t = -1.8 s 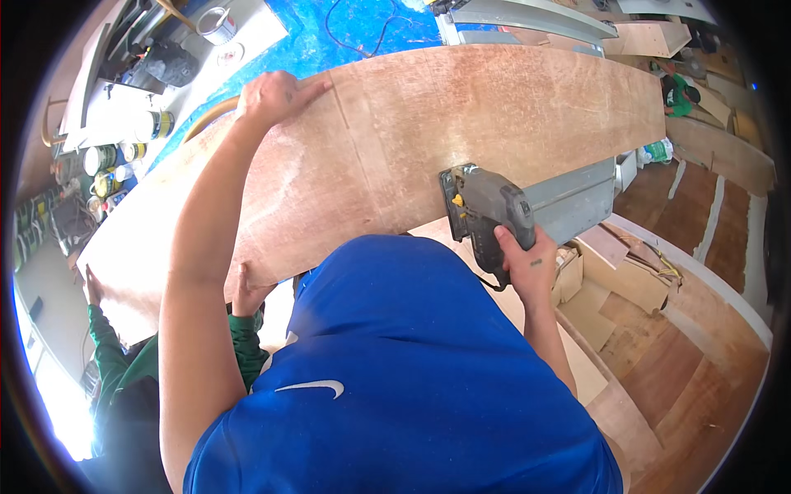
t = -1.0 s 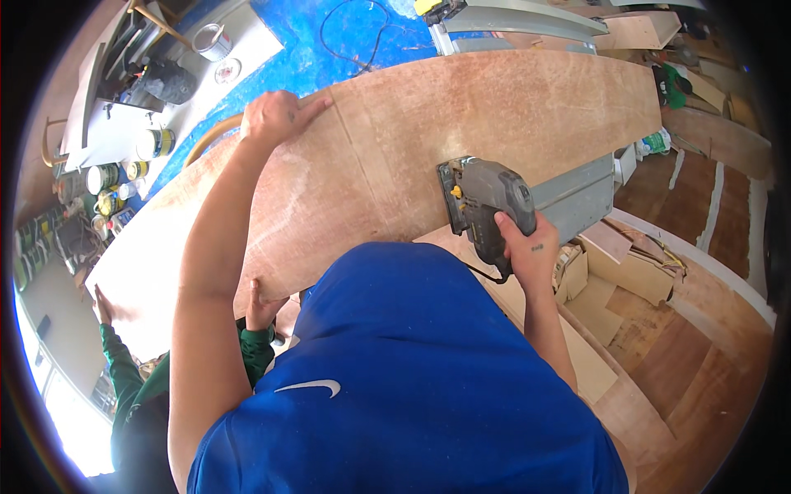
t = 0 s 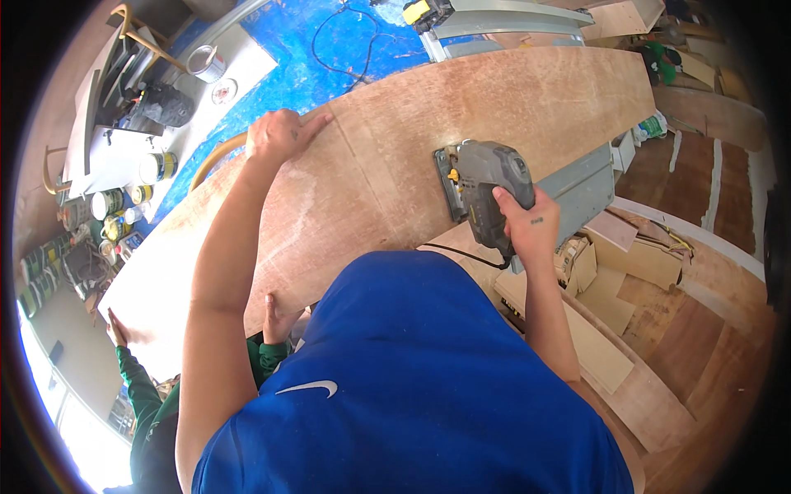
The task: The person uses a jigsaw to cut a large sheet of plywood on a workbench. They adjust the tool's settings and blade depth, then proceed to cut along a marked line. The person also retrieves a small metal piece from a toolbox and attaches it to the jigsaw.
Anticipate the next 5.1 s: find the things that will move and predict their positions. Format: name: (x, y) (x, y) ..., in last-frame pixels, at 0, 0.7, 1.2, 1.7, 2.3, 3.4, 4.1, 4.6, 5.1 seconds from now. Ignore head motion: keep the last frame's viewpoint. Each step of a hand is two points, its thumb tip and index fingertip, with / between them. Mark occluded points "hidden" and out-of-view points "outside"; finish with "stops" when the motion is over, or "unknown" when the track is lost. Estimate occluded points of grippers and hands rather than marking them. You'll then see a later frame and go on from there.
gray and yellow jigsaw: (484, 188) (480, 172) (477, 158) (474, 147) (471, 134) (463, 109) (460, 98) (457, 89) (453, 70)
right hand: (496, 189)/(505, 195) (492, 169)/(502, 177) (489, 154)/(497, 162) (484, 140)/(494, 150) (479, 126)/(491, 137) (470, 98)/(485, 111) (467, 85)/(483, 98) (465, 76)/(480, 88) (460, 48)/(471, 60)

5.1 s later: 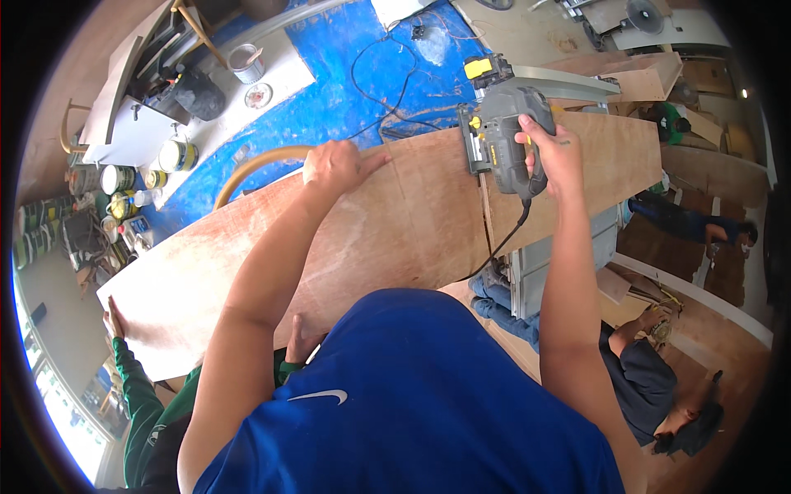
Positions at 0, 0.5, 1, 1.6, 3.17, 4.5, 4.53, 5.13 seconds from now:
gray and yellow jigsaw: (509, 133) (511, 144) (521, 154) (505, 167) (513, 164) (405, 177) (402, 177) (386, 165)
plywood offcut: (319, 242) (291, 248) (221, 206) outside stops
large plywood sheet: (599, 161) (599, 161) (599, 161) (599, 161) (563, 117) (577, 169) stops
left hand: (388, 158)/(346, 175) (346, 150)/(316, 162) (336, 108)/(325, 82) (429, 203)/(412, 201) (429, 168)/(424, 181) (350, 176)/(402, 163) (345, 177)/(397, 161) (299, 166)/(357, 139)
right hand: (521, 116)/(524, 126) (538, 129)/(534, 134) (563, 152)/(547, 150) (553, 189)/(530, 172) (564, 190)/(535, 170) (397, 291)/(407, 239) (393, 292)/(402, 241) (392, 319)/(394, 262)

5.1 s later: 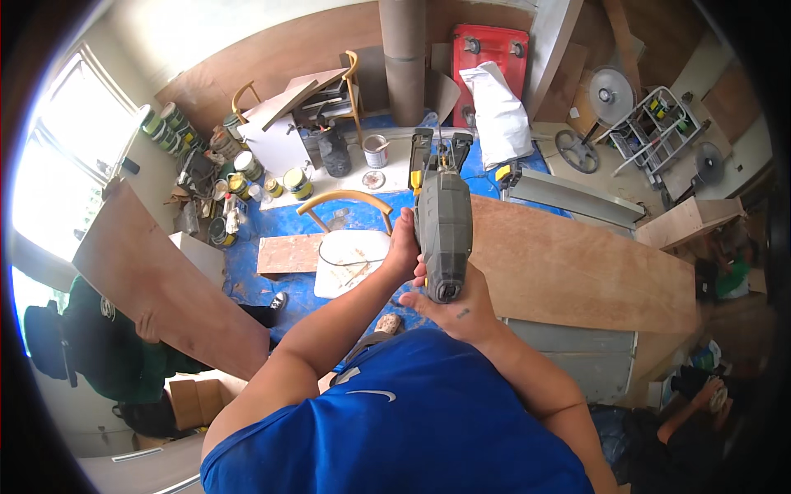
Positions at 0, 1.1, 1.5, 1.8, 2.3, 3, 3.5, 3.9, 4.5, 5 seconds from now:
gray and yellow jigsaw: (444, 222) (444, 230) (456, 265) (470, 271) (483, 273) (483, 273) (482, 276) (492, 274) (496, 275) (504, 277)
left hand: (394, 207)/(437, 216) (399, 212)/(444, 213) (417, 223)/(456, 230) (433, 224)/(473, 242) (448, 232)/(484, 250) (442, 234)/(481, 247) (445, 238)/(479, 252) (466, 228)/(466, 242) (468, 225)/(469, 233) (466, 231)/(473, 232)
right hand: (401, 301)/(421, 270) (403, 321)/(418, 276) (438, 359)/(441, 283) (449, 361)/(458, 285) (464, 358)/(469, 298) (472, 356)/(470, 302) (475, 358)/(468, 305) (511, 335)/(479, 290) (529, 325)/(484, 297) (531, 334)/(494, 301)

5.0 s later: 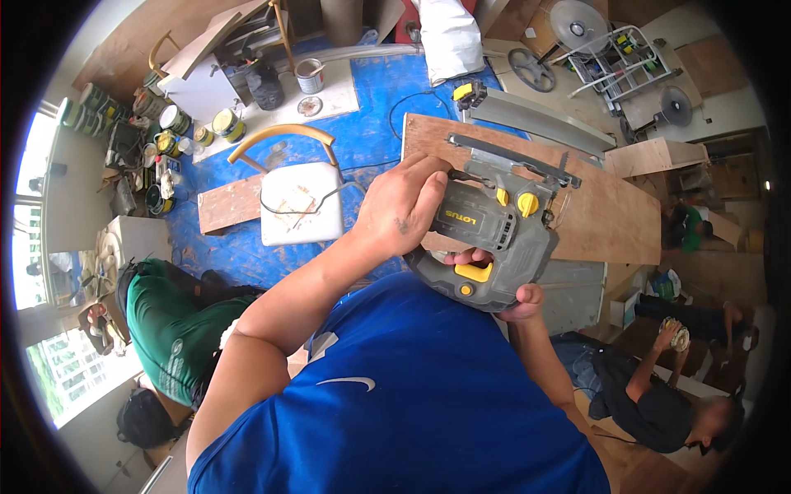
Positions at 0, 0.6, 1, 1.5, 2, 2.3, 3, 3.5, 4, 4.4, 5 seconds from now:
gray and yellow jigsaw: (487, 228) (490, 244) (492, 249) (491, 252) (492, 251) (495, 254) (497, 260) (495, 254) (500, 261) stops
left hand: (438, 173)/(443, 171) (450, 201)/(442, 189) (467, 208)/(451, 214) (466, 206)/(452, 220) (462, 203)/(447, 225) (473, 218)/(452, 229) (469, 206)/(491, 141) (488, 192)/(469, 132) (483, 266)/(457, 212) (481, 259)/(458, 216) (449, 199)/(435, 147)
right hand: (523, 295)/(474, 253) (497, 304)/(473, 259) (494, 310)/(470, 266) (489, 315)/(468, 268) (486, 313)/(467, 267) (490, 320)/(472, 267) (543, 333)/(492, 290) (550, 320)/(498, 284) (544, 330)/(493, 287) (542, 330)/(492, 287) (504, 339)/(489, 276)

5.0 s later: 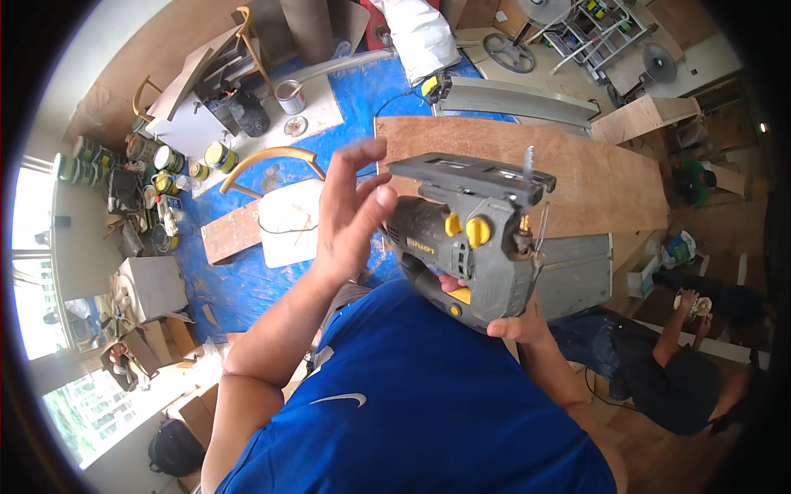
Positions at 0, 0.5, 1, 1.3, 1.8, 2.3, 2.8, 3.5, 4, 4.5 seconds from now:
gray and yellow jigsaw: (472, 245) (465, 249) (458, 247) (451, 247) (445, 258) (428, 255) (451, 249) (450, 255) (441, 251) (443, 251)
left hand: (393, 194)/(380, 147) (394, 195)/(432, 155) (388, 187)/(434, 156) (390, 167)/(443, 157) (400, 165)/(454, 164) (366, 159)/(446, 166) (402, 149)/(453, 169) (442, 170)/(431, 182) (456, 178)/(430, 179) (456, 174)/(428, 182)
right hand: (486, 329)/(464, 265) (476, 336)/(459, 265) (472, 334)/(453, 271) (447, 338)/(438, 281) (447, 339)/(440, 295) (425, 350)/(426, 301) (465, 323)/(448, 283) (518, 250)/(538, 234) (470, 235)/(480, 228) (470, 238)/(480, 231)

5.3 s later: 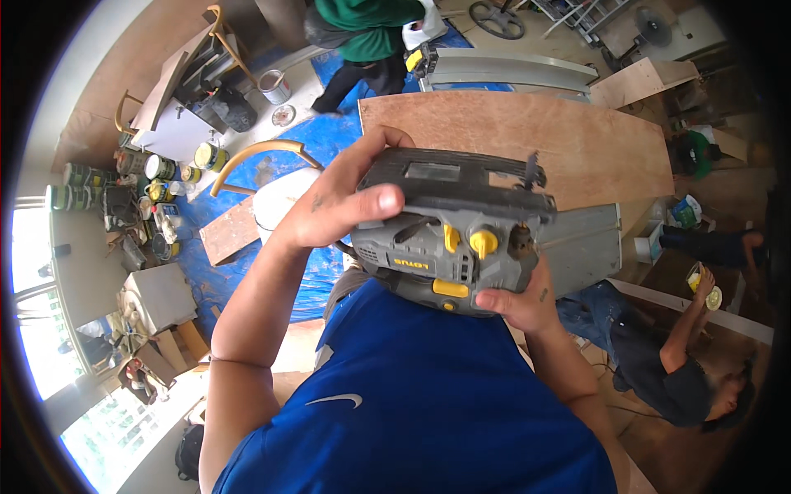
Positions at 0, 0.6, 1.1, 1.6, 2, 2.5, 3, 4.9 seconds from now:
gray and yellow jigsaw: (447, 235) (485, 262) (483, 274) (470, 274) (477, 278) (492, 273) (474, 193) (381, 248)
left hand: (400, 195)/(412, 152) (442, 295)/(486, 193) (442, 295)/(478, 222) (429, 298)/(467, 225) (442, 299)/(479, 229) (451, 295)/(490, 221) (441, 181)/(479, 137) (345, 176)/(360, 190)
right hand: (475, 298)/(483, 229) (503, 299)/(506, 248) (500, 306)/(501, 251) (494, 309)/(497, 250) (501, 309)/(500, 256) (507, 303)/(510, 254) (476, 232)/(497, 187) (396, 279)/(392, 225)

